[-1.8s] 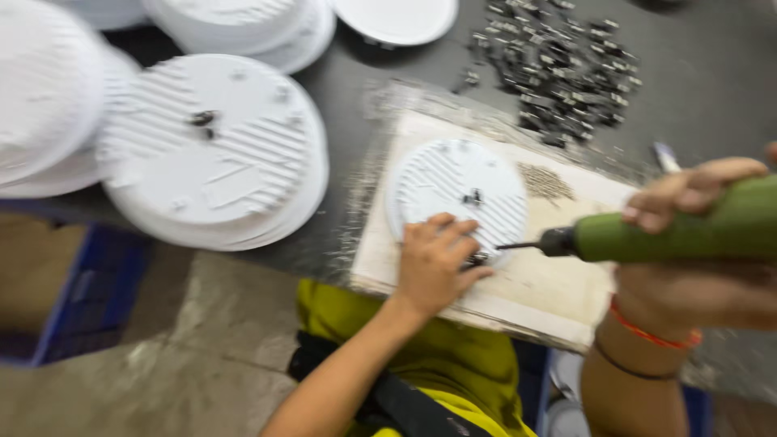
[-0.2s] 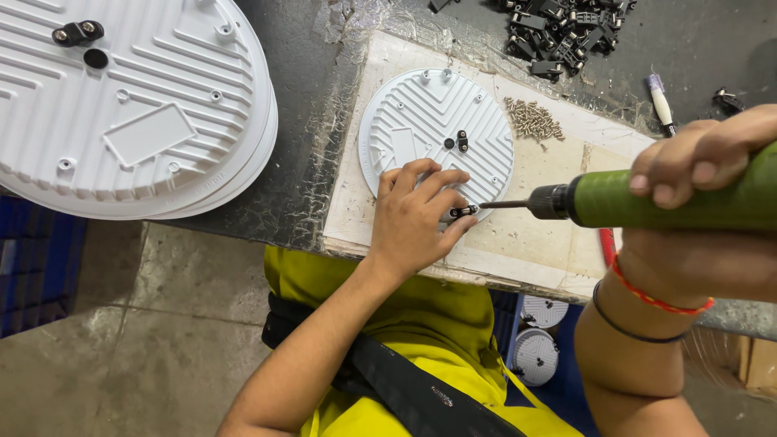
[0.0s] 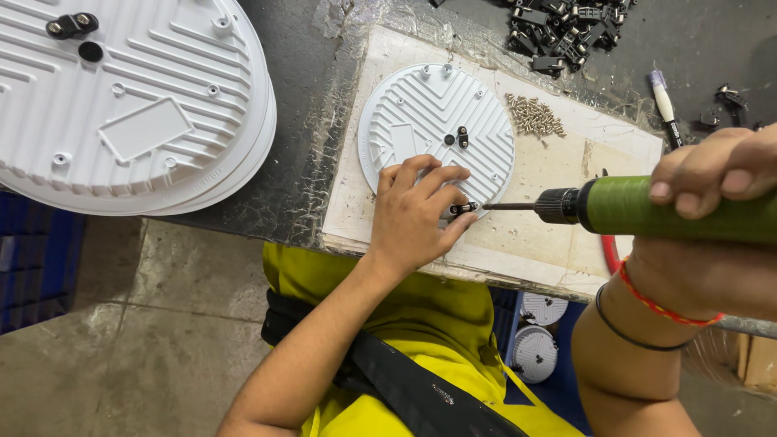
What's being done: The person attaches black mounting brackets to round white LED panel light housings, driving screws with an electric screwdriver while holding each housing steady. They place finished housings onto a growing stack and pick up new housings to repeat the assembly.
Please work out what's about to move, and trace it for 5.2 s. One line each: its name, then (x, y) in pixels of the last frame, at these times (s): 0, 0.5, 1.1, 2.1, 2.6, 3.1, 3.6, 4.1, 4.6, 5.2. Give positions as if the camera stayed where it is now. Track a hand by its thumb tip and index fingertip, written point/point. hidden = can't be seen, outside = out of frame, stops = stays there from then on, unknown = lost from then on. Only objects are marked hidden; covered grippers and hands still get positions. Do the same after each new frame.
green electric screwdriver: (662, 206) (632, 191) (630, 213) (624, 215) (608, 206) (615, 207) (611, 205) (606, 211) (635, 172) (730, 178)
round white LED housing: (436, 141) (430, 132) (428, 146) (430, 147) (430, 146) (428, 145) (429, 143) (433, 145) (433, 154) (436, 248)
black mounting bracket: (461, 210) (454, 202) (451, 214) (454, 218) (454, 218) (454, 218) (454, 218) (454, 218) (460, 224) (450, 333)
left hand: (471, 218)/(459, 210) (461, 206)/(451, 198) (457, 217)/(447, 207) (464, 241)/(445, 169) (463, 241)/(445, 168) (463, 241)/(445, 167) (463, 239)/(446, 166) (462, 238)/(444, 163) (455, 246)/(456, 203) (467, 364)/(447, 305)
right hand: outside/(708, 201) (765, 236)/(672, 195) (751, 251)/(665, 210) (745, 264)/(663, 220) (703, 237)/(639, 202) (726, 232)/(661, 200) (705, 227)/(653, 196) (683, 221)/(641, 191) (728, 156)/(681, 134) outside

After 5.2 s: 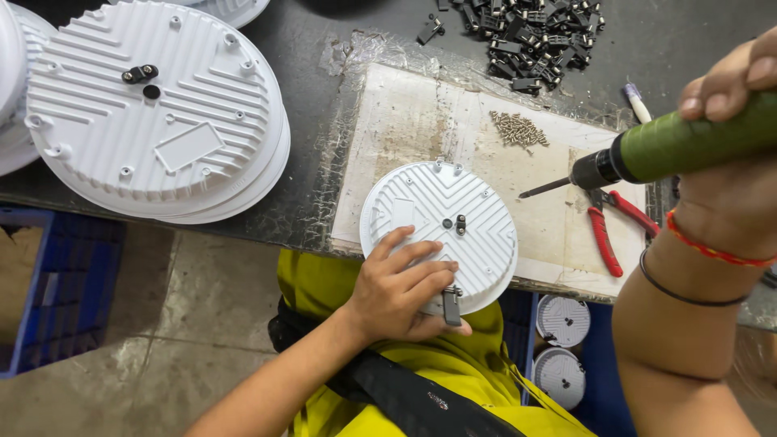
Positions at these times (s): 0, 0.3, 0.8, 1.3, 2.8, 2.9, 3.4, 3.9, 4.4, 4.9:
green electric screwdriver: (680, 142) (673, 146) (718, 83) (698, 126) (601, 122) (597, 119) (643, 85) (705, 31) stops
round white LED housing: (438, 237) (435, 221) (443, 209) (431, 157) (420, 133) (420, 131) (426, 131) (434, 124) stops
black mounting bracket: (452, 305) (425, 282) (421, 269) (398, 103) (397, 83) (397, 83) (402, 73) (421, 56) stops
black mounting bracket: (430, 29) (430, 29) (430, 29) (430, 29) (430, 29) (430, 29) (430, 29) (441, 20) (418, 185) (448, 227)
left hand: (467, 328)/(446, 276) (439, 306)/(429, 271) (442, 267)/(431, 251) (408, 112)/(403, 94) (407, 104)/(403, 91) (406, 105)/(403, 92) (413, 97)/(409, 88) (451, 19)/(444, 0) (422, 191)/(420, 168) (443, 227)/(447, 209)
right hand: (763, 81)/(725, 77) (753, 71)/(722, 66) (770, 42)/(739, 39) (737, 112)/(723, 100) (625, 136)/(634, 122) (617, 135)/(626, 121) (669, 128)/(661, 95) (622, 212)/(621, 218) (446, 207)/(453, 183) (464, 234)/(458, 222)

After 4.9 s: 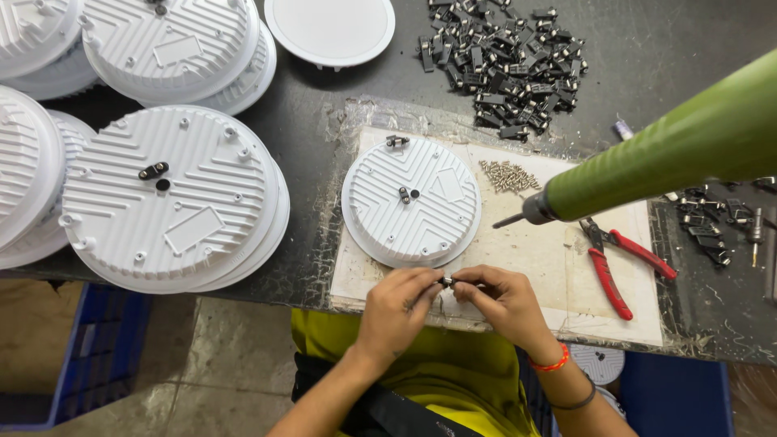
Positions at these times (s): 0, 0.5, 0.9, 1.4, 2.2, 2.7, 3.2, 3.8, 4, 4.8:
black mounting bracket: (446, 280) (439, 290) (441, 283) (446, 316) (458, 283) (457, 302) (445, 287) (437, 259) (435, 260) (441, 264)
left hand: (437, 286)/(439, 269) (426, 295)/(423, 290) (424, 283)/(429, 292) (444, 328)/(438, 325) (461, 284)/(462, 294) (453, 297)/(455, 308) (441, 295)/(427, 290) (432, 255)/(427, 225) (429, 248)/(425, 236) (445, 261)/(430, 259)
right hand: (461, 288)/(455, 276) (453, 293)/(451, 286) (455, 294)/(451, 292) (456, 318)/(455, 327) (477, 275)/(489, 274) (465, 299)/(467, 297) (449, 293)/(452, 298) (425, 273)/(439, 260) (440, 278)/(460, 276) (532, 206)/(525, 198)

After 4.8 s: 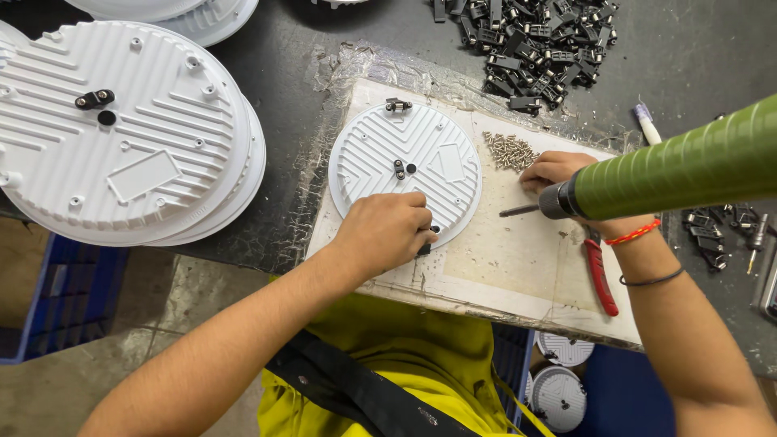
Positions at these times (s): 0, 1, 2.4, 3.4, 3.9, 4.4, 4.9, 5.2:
green electric screwdriver: (668, 172) (668, 172) (591, 213) (580, 224) (581, 223) (580, 218) (571, 219) (570, 221)
right hand: (533, 188)/(527, 179) (447, 234)/(441, 226) (617, 198)/(637, 177) (625, 209)/(637, 184) (623, 208)/(633, 186) (617, 206)/(626, 183) (609, 208)/(615, 186) (603, 211)/(611, 184)

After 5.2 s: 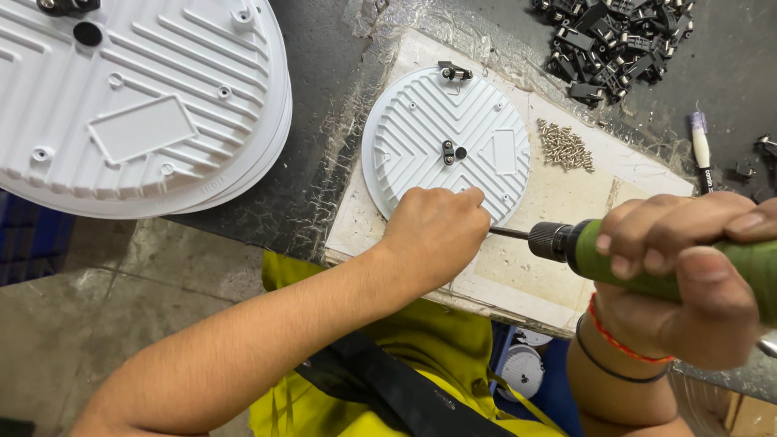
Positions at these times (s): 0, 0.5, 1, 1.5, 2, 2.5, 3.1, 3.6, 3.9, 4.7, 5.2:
green electric screwdriver: (662, 261) (744, 222) (761, 189) (761, 189) (761, 189) (761, 189) (761, 189) (742, 200) (694, 248) (688, 274) (682, 287)
black mounting bracket: hidden (465, 240) (484, 240) stops
left hand: (465, 227)/(457, 234) (465, 252)/(478, 208) (475, 247)/(464, 171) (484, 248)/(469, 172) (477, 249)/(467, 176) (477, 246)/(469, 177) (481, 245)/(469, 176) (478, 252)/(470, 177) stops
right hand: (713, 261)/(727, 230) outside (568, 180)/(564, 165) (563, 172)/(562, 164) (541, 239)/(545, 230) (483, 239)/(484, 236) (488, 244)/(483, 246) (758, 293)/outside (719, 275)/(753, 256) (733, 289)/(764, 264) (685, 295)/(721, 265)

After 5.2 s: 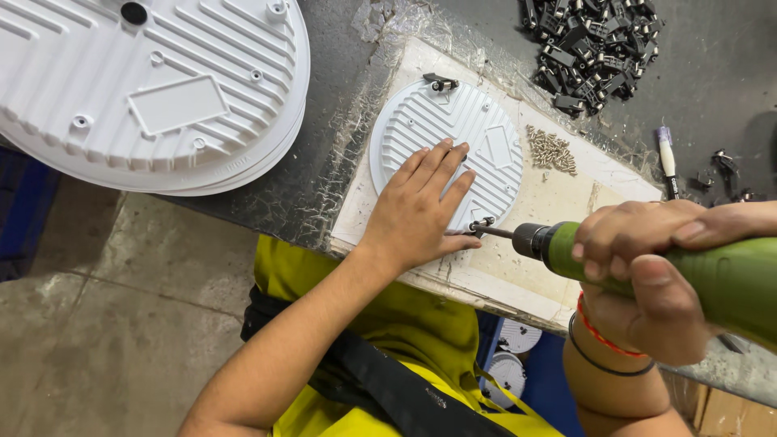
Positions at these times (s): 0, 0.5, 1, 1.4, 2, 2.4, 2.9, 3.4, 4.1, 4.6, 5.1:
green electric screwdriver: (656, 269) (690, 197) outside outside outside outside outside outside hidden hidden hidden
round white LED housing: (447, 158) (442, 175) (451, 265) (458, 258) (478, 278) (451, 298) (601, 380) outside outside outside outside
black mounting bracket: (441, 83) (434, 100) (434, 186) (441, 181) (372, 240) hidden hidden hidden hidden hidden hidden
black mounting bracket: (480, 227) (475, 248) (515, 322) (525, 286) hidden hidden hidden hidden hidden hidden hidden
left hand: (477, 246)/(468, 171) (462, 270)/(459, 189) (419, 316)/(466, 277) (433, 290)/(478, 270) (391, 303)/(389, 249) (355, 267)/(380, 221) (426, 293)/(431, 273) (464, 124)/(445, 119) (470, 126)/(446, 127) stops
right hand: (661, 263)/(689, 237) (755, 211)/(770, 168) (487, 359)/(519, 284) (541, 296)/(511, 253) (592, 247)/(542, 204) (558, 306)/(519, 262) (665, 398)/(655, 346) outside outside outside outside

